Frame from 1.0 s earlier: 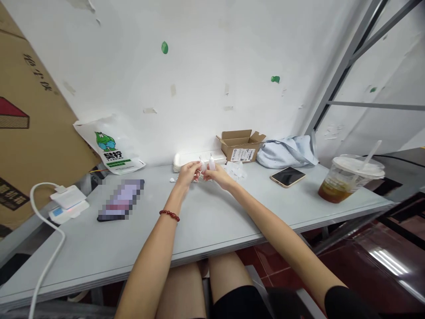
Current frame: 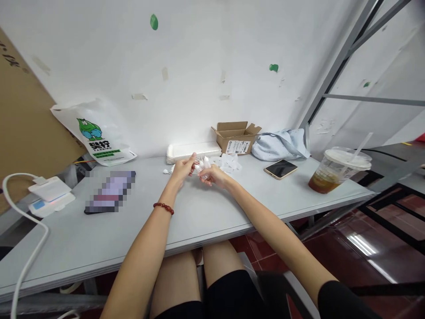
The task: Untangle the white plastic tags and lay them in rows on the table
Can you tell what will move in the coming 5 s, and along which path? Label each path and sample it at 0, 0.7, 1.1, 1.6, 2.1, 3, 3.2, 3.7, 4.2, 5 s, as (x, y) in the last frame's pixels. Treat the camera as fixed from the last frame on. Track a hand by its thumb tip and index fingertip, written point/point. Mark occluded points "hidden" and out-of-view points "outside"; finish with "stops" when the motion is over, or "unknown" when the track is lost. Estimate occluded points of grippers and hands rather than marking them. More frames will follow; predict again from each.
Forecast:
bunch of small translucent white plastic pieces: (203, 164) (201, 167) (198, 170) (196, 169) (206, 162) (206, 163) (205, 163) (204, 163) (208, 160) (209, 161)
left hand: (199, 154)/(199, 164) (192, 155)/(192, 159) (202, 158)/(199, 162) (194, 152)/(192, 155) (200, 155)/(199, 155) (204, 163)/(201, 167) (203, 163)/(200, 167) (202, 160)/(200, 162) (201, 161)/(201, 164) (204, 162)/(201, 166)
right hand: (199, 175)/(200, 174) (198, 179)/(202, 178) (200, 181)/(203, 180) (197, 181)/(200, 180) (200, 176)/(203, 172) (201, 171)/(204, 169) (203, 168)/(205, 167) (197, 170)/(202, 169) stops

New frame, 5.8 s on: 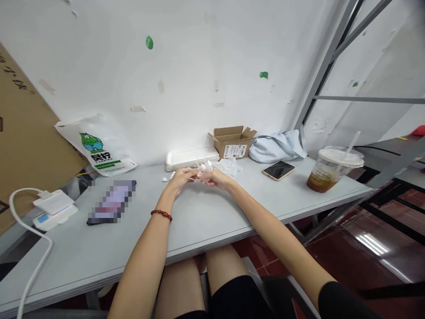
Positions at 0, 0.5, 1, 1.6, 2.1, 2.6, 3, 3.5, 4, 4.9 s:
bunch of small translucent white plastic pieces: (206, 167) (206, 166) (202, 172) (204, 171) (202, 173) (201, 175) (202, 176) (202, 175) (202, 177) (199, 174)
left hand: (199, 168)/(198, 175) (201, 167)/(196, 174) (190, 163)/(185, 170) (201, 169)/(198, 167) (200, 170)/(198, 176) (200, 173)/(197, 177) (200, 172)/(196, 178) (202, 173)/(198, 175) (202, 177)/(200, 177) (199, 171)/(195, 177)
right hand: (196, 178)/(200, 176) (196, 177)/(200, 176) (196, 179)/(203, 178) (196, 180)/(202, 182) (197, 181)/(201, 183) (196, 183)/(201, 185) (196, 183)/(200, 184) (196, 183)/(200, 185) (196, 184)/(197, 185) (198, 178)/(200, 177)

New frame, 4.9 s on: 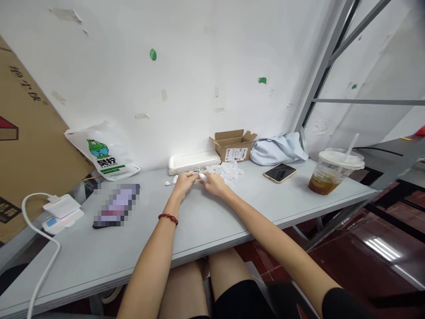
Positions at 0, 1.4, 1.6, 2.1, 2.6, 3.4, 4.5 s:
bunch of small translucent white plastic pieces: (202, 177) (209, 173) (209, 173) (208, 171) (206, 173) (208, 172) (210, 170)
left hand: (201, 175)/(198, 180) (199, 169)/(195, 166) (207, 175)/(200, 178) (208, 174)/(201, 180) (205, 172)/(202, 180) (209, 174)/(203, 180) (158, 172)/(163, 169)
right hand: (201, 182)/(203, 180) (220, 175)/(215, 170) (218, 174)/(214, 169) (215, 174)/(211, 170) (213, 174)/(209, 171) (213, 174)/(209, 171) (217, 176)/(212, 170)

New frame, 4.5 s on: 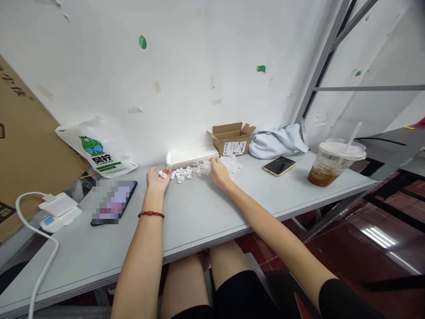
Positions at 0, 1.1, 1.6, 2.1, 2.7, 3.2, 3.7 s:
handful of small white plastic caps: (162, 175) hidden hidden (170, 174) (173, 175) (174, 174) (176, 174)

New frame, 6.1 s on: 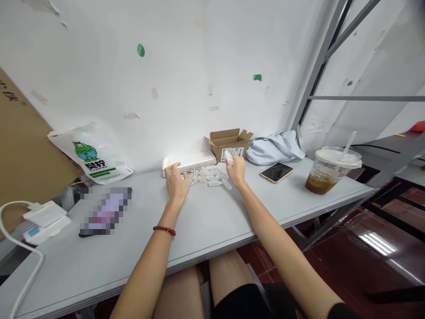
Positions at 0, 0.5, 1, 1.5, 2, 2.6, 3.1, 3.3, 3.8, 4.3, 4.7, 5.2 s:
bunch of small translucent white plastic pieces: (229, 158) (233, 156) (220, 162) hidden hidden hidden hidden hidden hidden hidden hidden hidden
left hand: (184, 174)/(181, 163) (182, 175)/(181, 168) (183, 175)/(181, 169) (185, 177)/(184, 171) (172, 173)/(174, 169) (192, 184)/(197, 184) (187, 175)/(187, 174) (188, 175)/(185, 175) (184, 170)/(181, 169) (190, 169)/(186, 168) (190, 171)/(185, 167) (192, 171)/(189, 164)
right hand: (228, 159)/(228, 156) (232, 158)/(233, 153) (218, 163)/(222, 161) (211, 173)/(222, 158) (219, 160)/(219, 164) (211, 173)/(203, 171) (209, 175)/(204, 173) (210, 173)/(206, 170) (202, 174)/(202, 169) (200, 177)/(200, 173) (198, 179)/(197, 174) (197, 181)/(194, 172)

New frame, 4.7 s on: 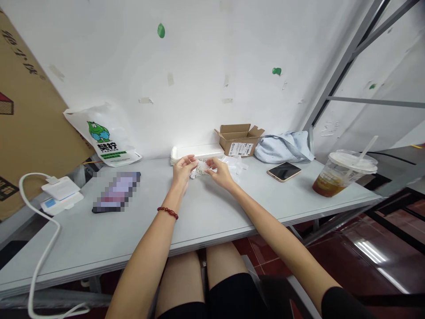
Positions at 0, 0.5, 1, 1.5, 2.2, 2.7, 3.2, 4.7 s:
small clear plastic piece: (201, 166) (202, 166) (203, 167) (203, 166) (196, 180) (182, 190) (179, 193) (180, 195)
left hand: (200, 161)/(195, 157) (202, 162)/(198, 154) (205, 164)/(198, 154) (201, 170)/(204, 160) (204, 185)/(202, 181) (188, 197)/(185, 186) (184, 199)/(182, 187) (196, 166)/(206, 163)
right hand: (206, 170)/(206, 165) (205, 172)/(202, 163) (204, 172)/(200, 161) (204, 169)/(204, 163) (195, 178)/(202, 179) (187, 191)/(185, 193) (183, 193)/(182, 191) (222, 177)/(215, 173)

